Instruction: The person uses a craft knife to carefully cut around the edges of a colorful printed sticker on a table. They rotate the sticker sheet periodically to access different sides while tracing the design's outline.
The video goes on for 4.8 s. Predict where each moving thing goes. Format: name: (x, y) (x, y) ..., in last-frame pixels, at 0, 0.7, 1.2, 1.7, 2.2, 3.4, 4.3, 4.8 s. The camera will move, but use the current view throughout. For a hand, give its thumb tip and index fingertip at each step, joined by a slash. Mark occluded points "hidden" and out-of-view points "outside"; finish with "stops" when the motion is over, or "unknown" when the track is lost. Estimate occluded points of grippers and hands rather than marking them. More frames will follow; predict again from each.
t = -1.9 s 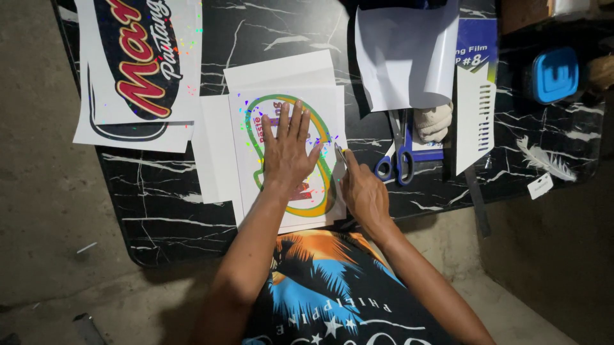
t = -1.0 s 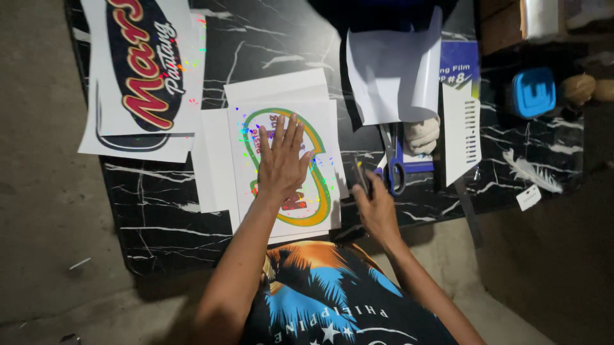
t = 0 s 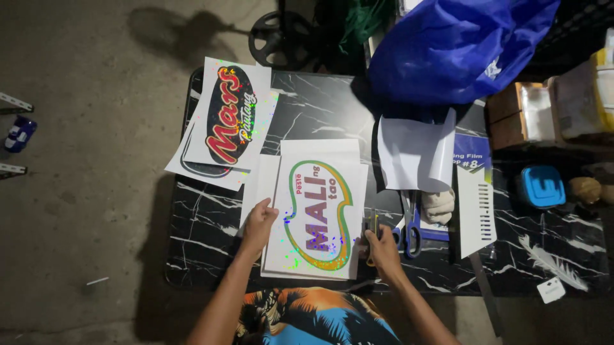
MALI printed sticker sheet: (316, 217) (324, 215) (333, 203) (317, 260) (300, 221) (313, 213) (317, 208) (317, 208)
black and yellow craft knife: (373, 233) (413, 241) (406, 231) (421, 214) (384, 187) (317, 206) (308, 196) (308, 196)
left hand: (277, 213)/(270, 201) (285, 223)/(290, 217) (306, 249)/(310, 231) (230, 228)/(233, 226) (253, 258)/(249, 249) (297, 237)/(297, 204) (295, 226)/(301, 205) (296, 226)/(302, 205)
right hand: (367, 232)/(370, 230) (397, 242)/(409, 237) (397, 226)/(400, 224) (399, 224)/(405, 220) (366, 194)/(375, 188) (312, 216)/(320, 193) (308, 209)/(311, 185) (307, 208)/(311, 184)

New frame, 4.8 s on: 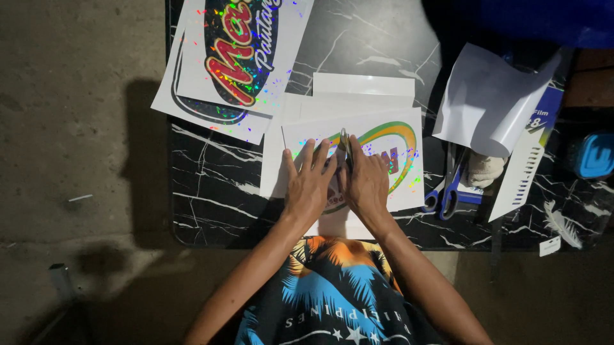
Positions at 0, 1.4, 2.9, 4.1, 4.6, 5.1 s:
black and yellow craft knife: (347, 150) (343, 149) (339, 151) (343, 150) (343, 150) (368, 150)
left hand: (323, 181)/(333, 156) (325, 184)/(331, 162) (318, 185)/(330, 159) (326, 198)/(332, 155) stops
right hand: (343, 165)/(354, 136) (340, 164)/(349, 137) (342, 168)/(348, 140) (347, 171)/(346, 144) (348, 174)/(346, 143) (367, 165)/(370, 130)

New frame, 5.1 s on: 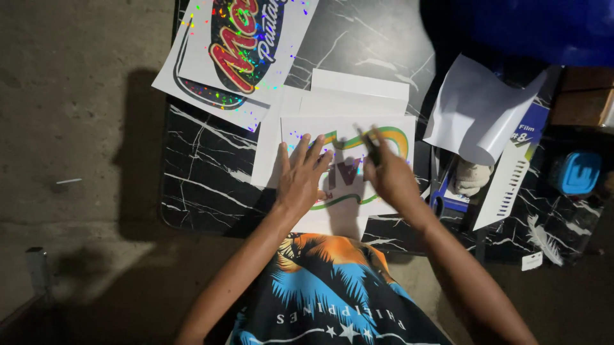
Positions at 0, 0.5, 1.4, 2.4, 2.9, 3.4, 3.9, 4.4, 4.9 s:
MALI printed sticker sheet: (347, 166) (349, 162) (341, 135) (339, 133) (333, 137) stops
black and yellow craft knife: (369, 146) (386, 115) (422, 136) (381, 161) (372, 152) stops
left hand: (325, 196)/(330, 152) (307, 209)/(288, 185) (275, 92)/(281, 72) (349, 157)/(362, 124) (337, 176)/(353, 134) stops
right hand: (367, 160)/(372, 127) (386, 127)/(395, 108) (411, 147)/(423, 131) (373, 173)/(389, 154) (367, 166)/(384, 138) (365, 166)/(383, 138) (364, 165)/(382, 136) (361, 165)/(377, 137) (367, 163)/(377, 138)

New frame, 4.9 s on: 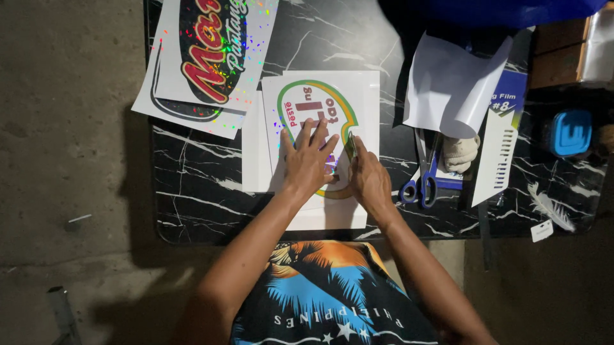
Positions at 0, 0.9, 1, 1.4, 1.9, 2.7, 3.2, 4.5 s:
black and yellow craft knife: (352, 149) (356, 150) (357, 149) (356, 151) (356, 153) (359, 155) (360, 158) (365, 167)
right hand: (354, 162)/(359, 136) (358, 160)/(361, 141) (359, 161)/(361, 141) (359, 163)/(360, 144) (360, 167)/(360, 146) (365, 171)/(363, 149) (368, 173)/(365, 153) (372, 184)/(370, 162)

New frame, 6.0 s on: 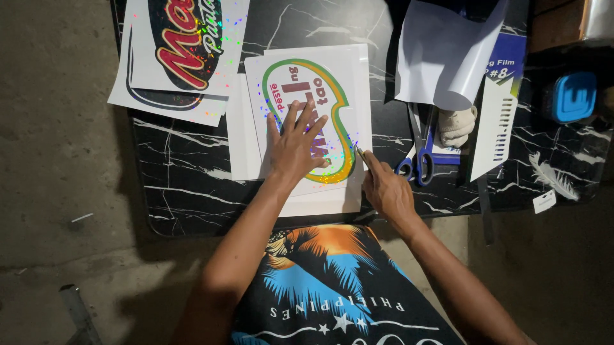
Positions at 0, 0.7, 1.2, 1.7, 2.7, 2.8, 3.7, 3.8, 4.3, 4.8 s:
MALI printed sticker sheet: (306, 121) (306, 121) (307, 120) (299, 127) (284, 135) stops
black and yellow craft knife: (364, 159) (364, 165) (363, 168) (372, 152) (353, 116) (353, 116) (357, 121) (357, 121) (361, 124) (361, 129)
right hand: (367, 174)/(367, 153) (366, 182)/(367, 159) (365, 185)/(369, 162) (381, 168)/(376, 146) (369, 130)/(350, 110) (369, 133)/(350, 111) (371, 138)/(357, 114) (372, 139)/(357, 114) (372, 144)/(361, 118) (372, 147)/(363, 121)

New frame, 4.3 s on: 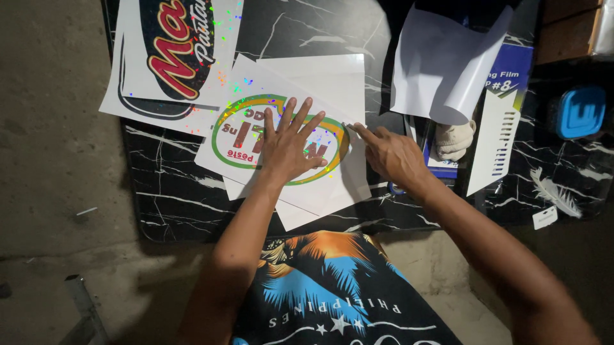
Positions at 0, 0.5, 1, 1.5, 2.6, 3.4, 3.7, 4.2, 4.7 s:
MALI printed sticker sheet: (280, 137) (280, 138) (280, 138) (281, 138) (290, 159) stops
black and yellow craft knife: (356, 130) (357, 135) (358, 139) (359, 144) (351, 112) (350, 112) (349, 114) (351, 120) (351, 124)
right hand: (367, 150)/(356, 124) (367, 153)/(358, 127) (367, 158)/(359, 132) (362, 164)/(360, 139) (364, 127)/(350, 106) (364, 132)/(352, 107) (362, 133)/(351, 108) (360, 140)/(353, 115) (359, 143)/(353, 118)

